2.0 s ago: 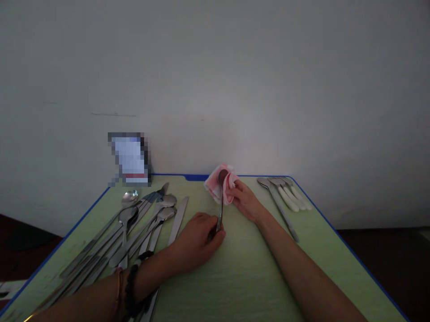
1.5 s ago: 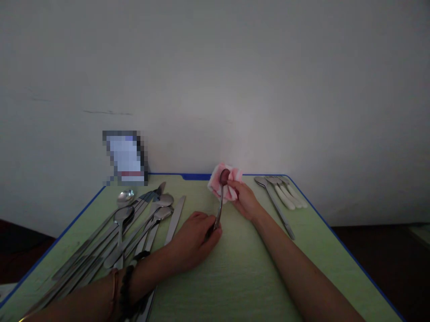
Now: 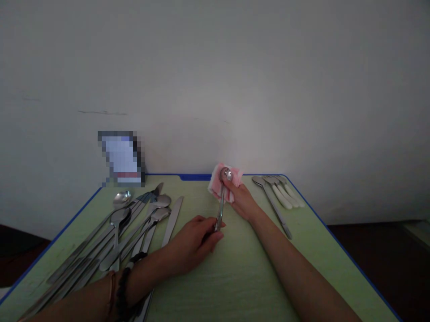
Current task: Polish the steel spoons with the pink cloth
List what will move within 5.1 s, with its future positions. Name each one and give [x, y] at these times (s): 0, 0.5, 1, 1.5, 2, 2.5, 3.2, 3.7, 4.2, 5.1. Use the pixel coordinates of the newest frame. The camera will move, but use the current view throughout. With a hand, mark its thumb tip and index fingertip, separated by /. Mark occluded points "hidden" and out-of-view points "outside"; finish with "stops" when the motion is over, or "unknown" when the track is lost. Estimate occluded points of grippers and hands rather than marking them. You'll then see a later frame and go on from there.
steel spoon: [222, 199] [222, 203] [222, 198] [223, 195] [223, 195] [224, 196] [217, 195] [215, 194] [215, 196] [216, 200]
left hand: [219, 231]/[221, 238] [218, 234]/[211, 246] [220, 230]/[218, 238] [212, 218]/[221, 205] [214, 214]/[222, 211] [212, 216]/[217, 205] [211, 215]/[214, 204] [207, 213]/[211, 197] [209, 216]/[212, 196] [214, 219]/[216, 201]
right hand: [223, 177]/[220, 174] [227, 175]/[224, 177] [221, 179]/[221, 177] [228, 176]/[230, 174] [229, 184]/[231, 177] [229, 179]/[229, 181] [228, 175]/[225, 177] [247, 168]/[231, 169] [228, 179]/[226, 179] [225, 183]/[227, 180]

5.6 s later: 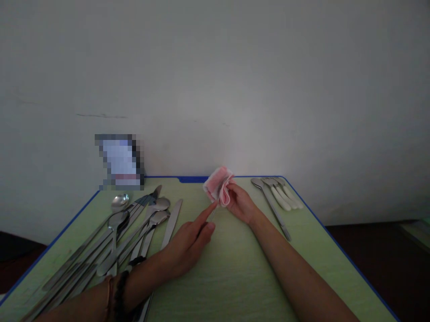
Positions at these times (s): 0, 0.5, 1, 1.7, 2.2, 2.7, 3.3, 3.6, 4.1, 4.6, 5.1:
left hand: [212, 223]/[215, 203] [213, 225]/[216, 202] [215, 227]/[218, 204] [206, 226]/[210, 201] [203, 231]/[209, 206] [202, 230]/[209, 204] [203, 232]/[212, 208] [203, 233]/[213, 210] stops
right hand: [223, 184]/[224, 183] [225, 180]/[222, 182] [223, 183]/[219, 186] [232, 173]/[227, 177] [218, 195]/[214, 195] [217, 187]/[217, 190] [226, 180]/[225, 189] [229, 179]/[226, 188] [230, 178]/[226, 186] [219, 187]/[222, 191] [225, 178]/[224, 190]

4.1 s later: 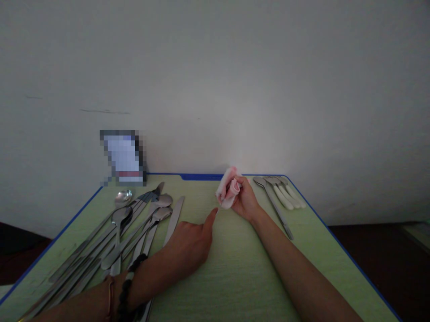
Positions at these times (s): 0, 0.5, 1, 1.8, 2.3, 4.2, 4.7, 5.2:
left hand: [206, 231]/[215, 209] [206, 229]/[213, 208] [207, 230]/[214, 210] [206, 230]/[214, 210] [207, 231]/[215, 211] [219, 238]/[209, 240] [218, 233]/[210, 237] [214, 226]/[223, 208]
right hand: [233, 177]/[230, 184] [222, 185]/[225, 189] [228, 177]/[227, 188] [228, 177]/[228, 188] [227, 183]/[228, 184] [228, 175]/[225, 186] unknown

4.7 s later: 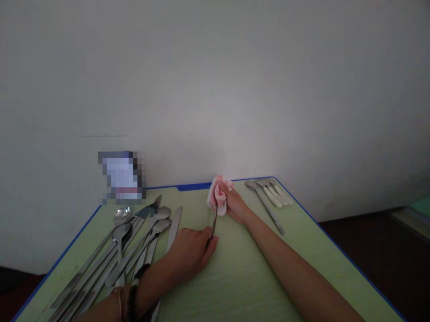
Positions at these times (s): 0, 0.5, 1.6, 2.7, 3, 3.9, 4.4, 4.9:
steel spoon: [216, 215] [218, 205] [220, 211] [217, 212] stops
left hand: [215, 236]/[208, 241] [210, 229]/[218, 212] [219, 242]/[226, 243] [217, 243]/[225, 247] stops

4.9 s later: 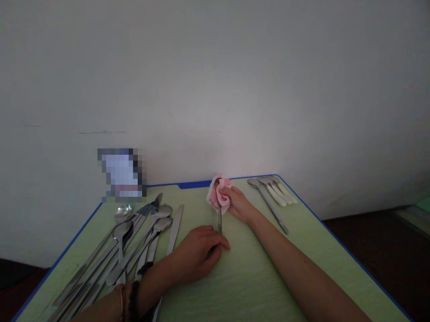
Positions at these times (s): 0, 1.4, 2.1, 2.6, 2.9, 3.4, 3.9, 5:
steel spoon: [220, 214] [222, 214] [219, 207] [221, 210] [221, 208] [222, 199] [222, 203] [218, 202]
left hand: [221, 245]/[230, 249] [217, 247]/[226, 254] [215, 232]/[224, 234] [217, 241]/[227, 243] [211, 241]/[226, 243] [212, 218]/[214, 211] [219, 226]/[223, 229] [218, 230]/[220, 223]

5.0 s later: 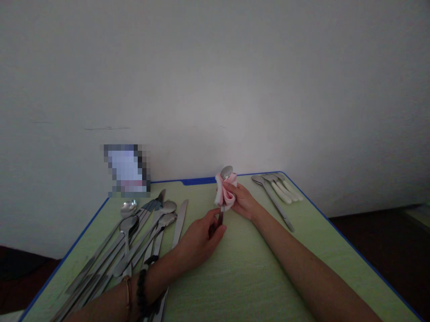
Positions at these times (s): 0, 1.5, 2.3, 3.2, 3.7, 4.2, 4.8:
steel spoon: [222, 199] [222, 197] [221, 197] [222, 187] [225, 186] [211, 204] [211, 208]
pink and white cloth: [226, 191] [223, 191] [222, 192] [224, 190] [226, 190] [223, 210] [225, 211]
left hand: [223, 226]/[224, 220] [221, 223]/[220, 236] [222, 224]/[219, 237] [218, 213]/[216, 225] [211, 206]/[210, 211] [204, 199]/[206, 203] [212, 204]/[212, 201]
right hand: [223, 184]/[222, 186] [222, 186]/[219, 188] [220, 188]/[219, 191] [224, 186]/[222, 188] [224, 184]/[222, 186] [217, 212]/[217, 211] [218, 215]/[212, 211]

